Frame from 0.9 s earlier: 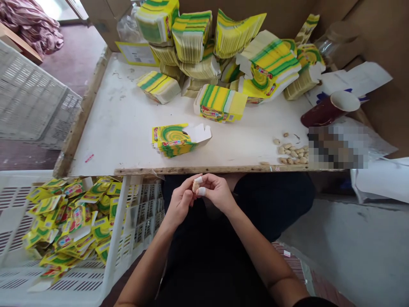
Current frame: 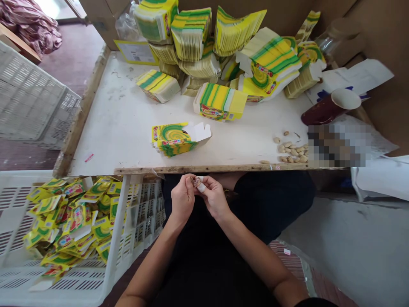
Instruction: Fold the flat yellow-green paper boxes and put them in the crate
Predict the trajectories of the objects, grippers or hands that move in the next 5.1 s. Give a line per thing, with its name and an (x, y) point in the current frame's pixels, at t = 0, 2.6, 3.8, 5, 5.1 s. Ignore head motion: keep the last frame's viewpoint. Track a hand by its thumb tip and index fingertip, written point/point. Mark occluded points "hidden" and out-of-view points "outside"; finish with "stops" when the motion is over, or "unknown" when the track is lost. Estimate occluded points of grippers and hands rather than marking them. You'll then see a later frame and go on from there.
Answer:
yellow-green paper box: (178, 134) (173, 133) (152, 181) (190, 192) (190, 191)
right hand: (195, 183)/(196, 181) (189, 138)/(182, 129) (167, 200)/(168, 188) (188, 185)/(176, 177) (186, 185)/(175, 177)

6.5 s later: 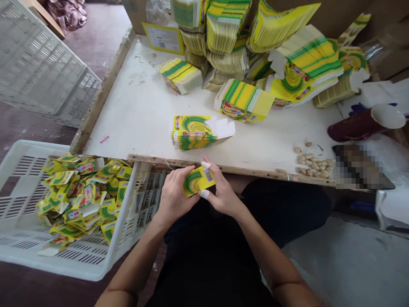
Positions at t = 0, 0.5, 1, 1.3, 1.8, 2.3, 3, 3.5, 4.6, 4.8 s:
yellow-green paper box: (199, 180) (70, 188) hidden hidden hidden hidden hidden hidden hidden hidden
yellow-green paper box: (198, 125) (197, 126) (172, 153) (155, 179) (191, 187) (200, 188) (197, 185) (194, 181) hidden hidden
yellow-green paper box: hidden hidden (197, 126) (197, 126) (197, 126) (197, 126) (197, 126) (197, 126) (142, 184) (155, 184)
left hand: (200, 187)/(196, 169) (110, 186)/(67, 173) (170, 189)/(170, 159) (113, 196)/(158, 168) (145, 198)/(173, 166) (201, 200)/(196, 173) (197, 195)/(192, 177) (197, 191)/(194, 172) (116, 195)/(153, 171) (126, 203)/(159, 172)
right hand: (200, 189)/(198, 164) (207, 141)/(202, 128) (195, 162)/(188, 146) (171, 207)/(171, 183) (212, 182)/(206, 187) (202, 181)/(198, 163) (204, 188)/(198, 169) (201, 187)/(194, 176) (166, 205)/(167, 183) (170, 205)/(172, 186)

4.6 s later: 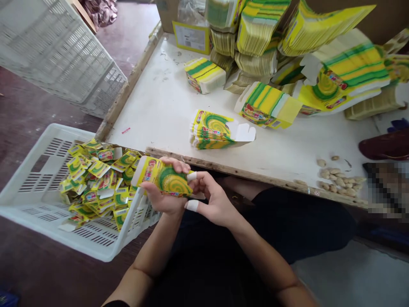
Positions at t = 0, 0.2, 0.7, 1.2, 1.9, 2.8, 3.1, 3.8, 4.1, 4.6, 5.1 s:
yellow-green paper box: (165, 178) (176, 180) (207, 182) (214, 189) (206, 186) (120, 172) hidden hidden hidden hidden hidden
yellow-green paper box: (218, 126) (218, 126) (218, 126) (218, 126) (218, 126) (218, 126) (212, 123) (191, 178) (205, 188) (216, 190) (207, 192)
left hand: (144, 185)/(176, 166) (153, 195)/(180, 168) (163, 200)/(184, 159) (216, 199)/(212, 174) (204, 193)/(202, 177) (144, 177)/(111, 162) (172, 180)/(162, 166) (179, 186)/(189, 168) (164, 193)/(187, 165) (215, 200)/(215, 174) (210, 198)/(206, 172)
right hand: (183, 202)/(186, 180) (186, 203)/(188, 184) (222, 181)/(215, 188) (216, 182)/(207, 166) (213, 192)/(211, 170) (221, 156)/(219, 139) (225, 134)/(223, 121) (201, 192)/(202, 184) (223, 185)/(218, 189) (216, 181)/(210, 163) (209, 195)/(203, 173)

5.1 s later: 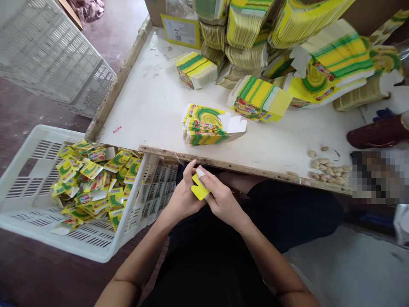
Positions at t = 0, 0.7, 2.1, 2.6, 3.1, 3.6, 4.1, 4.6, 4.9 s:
yellow-green paper box: (201, 186) (201, 179) (200, 180) (201, 179) (139, 173) hidden hidden hidden hidden
yellow-green paper box: (210, 118) (210, 118) (210, 118) (210, 118) (210, 118) (203, 115) (169, 172) (196, 182) (202, 181)
left hand: (205, 192)/(199, 167) (199, 187)/(200, 170) (199, 190)/(200, 172) (201, 189)/(200, 170) (151, 182)/(135, 167) (173, 186)/(168, 170) (144, 176)/(172, 163) (176, 192)/(181, 163) (207, 199)/(202, 168)
right hand: (203, 189)/(196, 168) (209, 184)/(201, 179) (207, 189)/(201, 182) (205, 189)/(202, 173) (208, 160)/(208, 141) (219, 134)/(212, 119) (180, 194)/(183, 175) (215, 177)/(207, 182) (210, 188)/(212, 167)

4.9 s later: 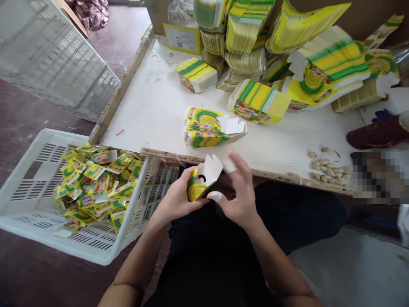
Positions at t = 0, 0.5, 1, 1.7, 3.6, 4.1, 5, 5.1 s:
yellow-green paper box: (210, 120) (210, 120) (210, 120) (210, 120) (198, 160) (176, 170) (179, 181) (180, 176)
left hand: (208, 200)/(203, 169) (203, 194)/(204, 177) (194, 191)/(195, 174) (197, 189)/(202, 169) unknown
right hand: (210, 189)/(213, 167) (203, 183)/(193, 166) (206, 187)/(198, 173) (202, 191)/(195, 170) (212, 175)/(215, 157) (188, 197)/(189, 175) (202, 184)/(191, 181) (199, 188)/(190, 181)

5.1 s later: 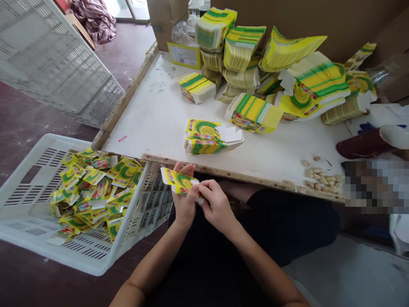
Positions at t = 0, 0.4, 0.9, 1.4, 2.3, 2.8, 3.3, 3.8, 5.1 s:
yellow-green paper box: (181, 182) (188, 181) (199, 180) (211, 185) (202, 187) (198, 182) hidden hidden hidden
yellow-green paper box: (209, 130) (209, 130) (209, 130) (209, 130) (209, 130) (209, 130) (204, 131) (163, 179) (217, 193)
left hand: (198, 185)/(182, 163) (194, 189)/(189, 171) (173, 185)/(182, 163) (213, 203)/(203, 179) (198, 195)/(198, 178) (198, 192)/(197, 174) (144, 190)/(131, 176) (148, 181)/(169, 166) (213, 202)/(213, 178)
right hand: (198, 195)/(190, 188) (196, 197)/(196, 187) (211, 186)/(212, 189) (216, 188)/(225, 160) (209, 190)/(202, 175) (204, 189)/(198, 180) (218, 139)/(213, 128) (180, 199)/(179, 178) (215, 183)/(201, 171)

